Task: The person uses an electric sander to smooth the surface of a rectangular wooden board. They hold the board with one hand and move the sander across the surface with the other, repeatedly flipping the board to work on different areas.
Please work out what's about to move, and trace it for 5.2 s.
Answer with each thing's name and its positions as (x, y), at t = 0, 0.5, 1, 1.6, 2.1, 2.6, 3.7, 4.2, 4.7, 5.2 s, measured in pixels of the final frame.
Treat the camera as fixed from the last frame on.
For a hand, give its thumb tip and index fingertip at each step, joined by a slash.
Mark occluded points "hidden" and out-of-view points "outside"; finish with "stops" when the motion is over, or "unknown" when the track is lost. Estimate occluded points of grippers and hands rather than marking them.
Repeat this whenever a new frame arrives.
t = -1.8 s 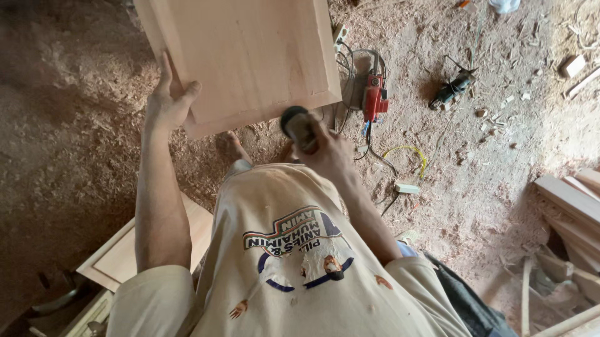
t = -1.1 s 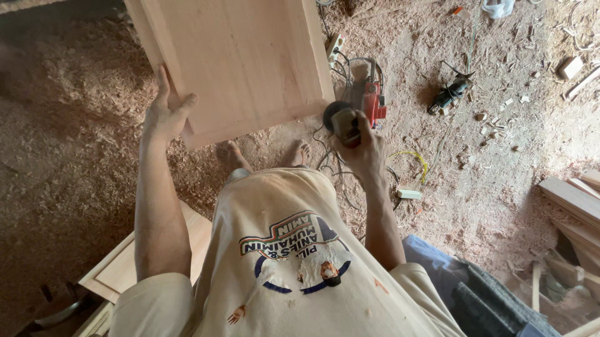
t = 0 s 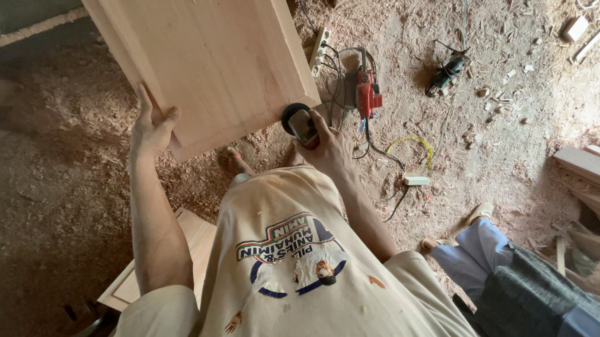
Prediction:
rectangular wooden board with beveled edges: (208, 58) (204, 57) (195, 63) (168, 75) (153, 74) (167, 76) (165, 75) (186, 82) (182, 92) (165, 77)
red electric sander with black disc: (306, 132) (338, 125) (290, 132) (209, 157) (171, 172) (193, 163) (260, 143) (281, 141) (204, 170) (223, 165)
left hand: (179, 108)/(134, 85) (179, 110)/(134, 86) (177, 108)/(137, 87) (179, 103)/(139, 78) (179, 100)/(139, 76) (185, 102)/(147, 79) (175, 108)/(137, 82) (177, 110)/(137, 87) (176, 110)/(138, 85) (143, 126)/(140, 112)
right hand: (300, 142)/(314, 110) (329, 133)/(347, 107) (283, 143)/(291, 109) (209, 168)/(205, 136) (173, 181)/(164, 149) (191, 172)/(188, 139) (252, 149)/(263, 122) (274, 143)/(284, 119) (203, 181)/(203, 148) (214, 177)/(226, 144)

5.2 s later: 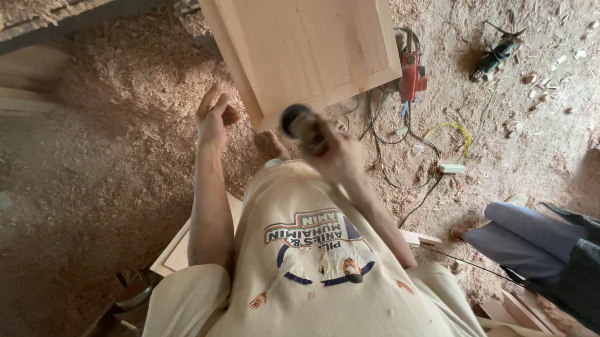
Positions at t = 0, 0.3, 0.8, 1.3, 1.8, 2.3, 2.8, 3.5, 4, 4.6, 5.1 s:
rectangular wooden board with beveled edges: (302, 45) (302, 45) outside (205, 25) outside outside outside outside outside outside outside
red electric sander with black disc: (310, 137) (401, 135) (430, 123) (444, 100) (436, 96) (434, 95) (380, 84) (206, 118) (270, 103) (418, 57) (398, 66)
left hand: (224, 96)/(218, 83) (215, 86)/(220, 82) (196, 43)/(204, 48) (209, 121)/(215, 116) (256, 43)/(255, 40) outside (181, 58)/(189, 56) (181, 40)/(136, 3) (190, 45)/(149, 14) (175, 68)/(133, 34) (179, 71)/(134, 40)
right hand: (301, 148)/(315, 115) (390, 127)/(419, 114) (426, 108)/(451, 96) (438, 84)/(468, 69) (435, 78)/(460, 70) (432, 79)/(457, 75) (364, 74)/(396, 54) (208, 133)/(199, 86) (268, 119)/(267, 72) (411, 71)/(424, 30) (394, 83)/(407, 41)

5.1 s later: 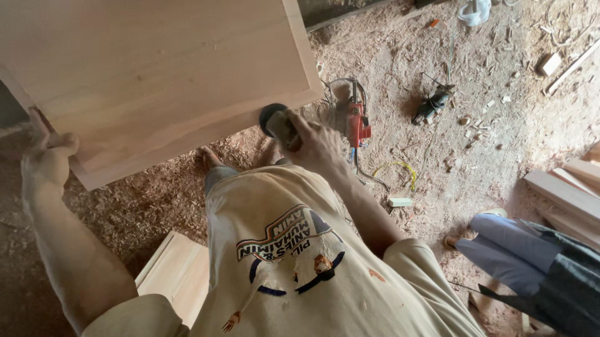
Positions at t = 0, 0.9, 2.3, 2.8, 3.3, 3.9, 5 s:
rectangular wooden board with beveled edges: (159, 66) (165, 64) (214, 50) (213, 45) (222, 41) (182, 36) (152, 32)
red electric sander with black disc: (284, 131) (267, 129) (100, 180) (135, 158) (129, 164) (291, 106) (302, 98)
left hand: (72, 140)/(26, 114) (73, 127)/(33, 98) (117, 99)/(76, 68) (114, 95)/(76, 64) (125, 92)/(85, 59) (97, 103)/(60, 75) (107, 139)/(117, 143)
right hand: (284, 145)/(288, 111) (268, 143)/(268, 106) (107, 188)/(98, 156) (136, 171)/(134, 133) (130, 178)/(123, 138) (290, 118)/(294, 88) (293, 108)/(305, 74)

